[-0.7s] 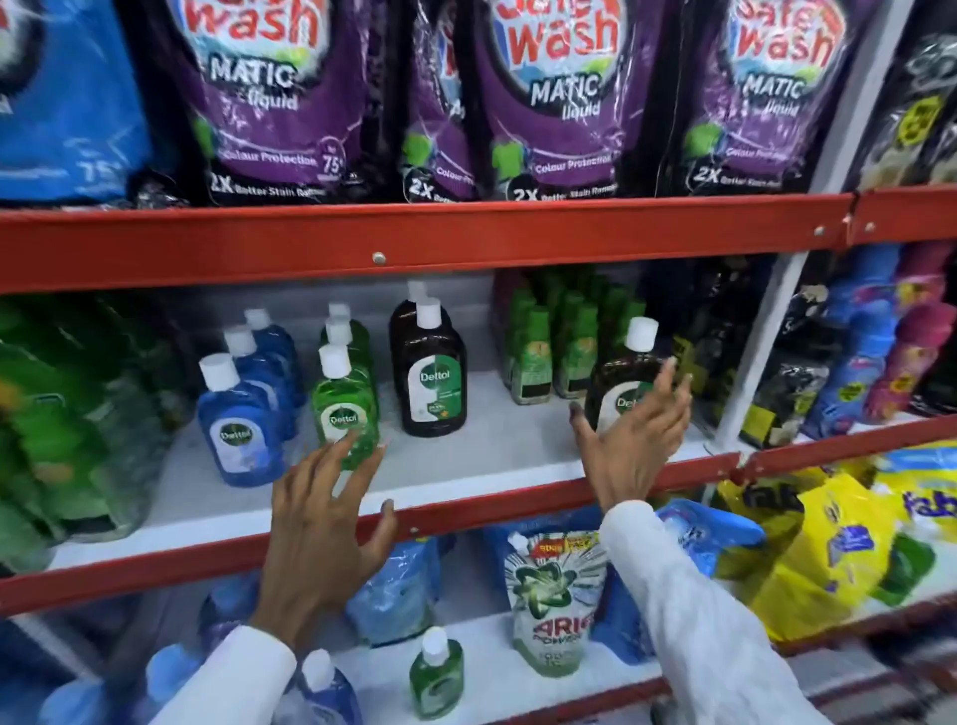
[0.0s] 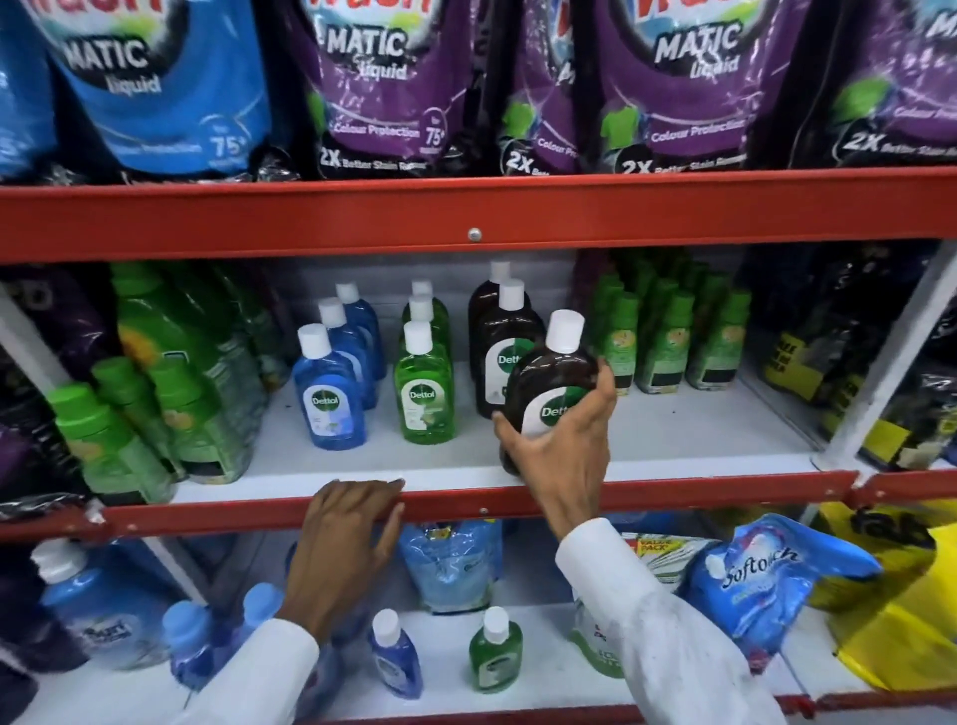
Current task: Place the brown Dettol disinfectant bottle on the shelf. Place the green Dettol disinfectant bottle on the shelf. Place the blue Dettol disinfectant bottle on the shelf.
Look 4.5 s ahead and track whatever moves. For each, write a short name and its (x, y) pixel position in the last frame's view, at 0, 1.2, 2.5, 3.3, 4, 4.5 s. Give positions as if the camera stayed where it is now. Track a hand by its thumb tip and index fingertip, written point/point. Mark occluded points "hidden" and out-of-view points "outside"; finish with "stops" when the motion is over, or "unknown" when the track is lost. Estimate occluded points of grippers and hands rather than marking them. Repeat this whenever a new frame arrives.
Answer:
brown Dettol bottle: (550, 401) (519, 405) stops
green Dettol bottle: (495, 653) (482, 646) (409, 418) stops
blue Dettol bottle: (395, 658) (395, 658) (395, 658) (358, 602) (308, 432) (315, 431)
left hand: (398, 511)/(400, 489) (353, 539)/(362, 482) (303, 542)/(306, 481) (243, 560)/(292, 490) (255, 532)/(258, 479) (291, 480)/(291, 450)
right hand: (496, 417)/(597, 360) (476, 664)/(478, 619) (416, 453)/(432, 400) (347, 619)/(367, 580) (299, 433)/(319, 400) (327, 479)/(339, 456)

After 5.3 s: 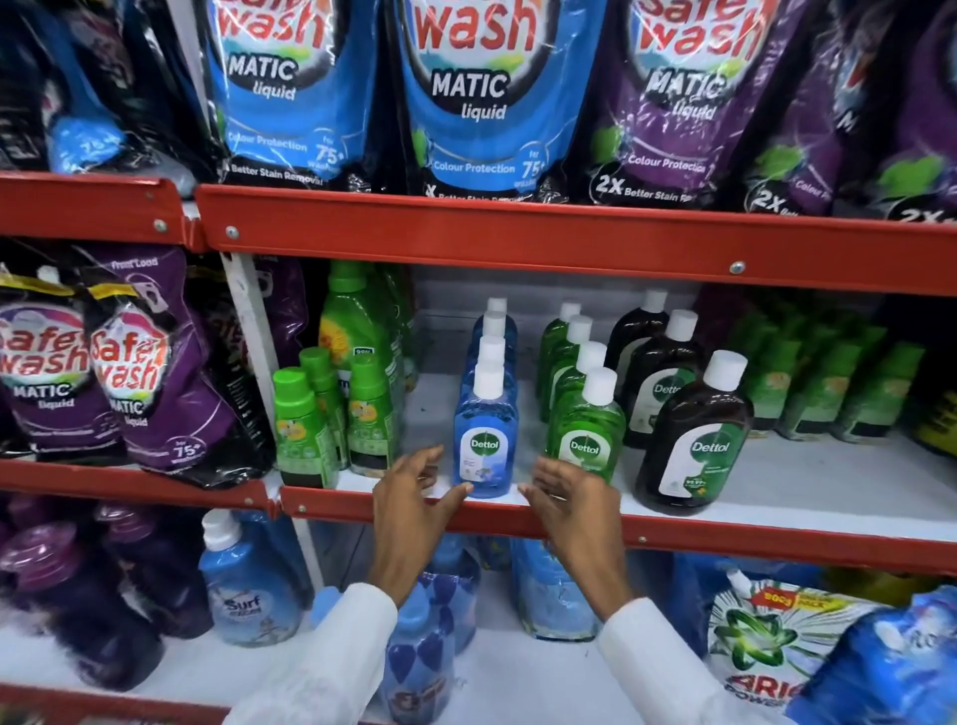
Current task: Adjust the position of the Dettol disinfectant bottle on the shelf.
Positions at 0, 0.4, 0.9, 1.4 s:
left hand: (465, 486)/(444, 449) (553, 496)/(559, 459) (579, 482)/(567, 458) (645, 484)/(646, 462)
right hand: (524, 486)/(535, 462) (600, 488)/(619, 462) (615, 478)/(616, 457) (737, 487)/(742, 472)

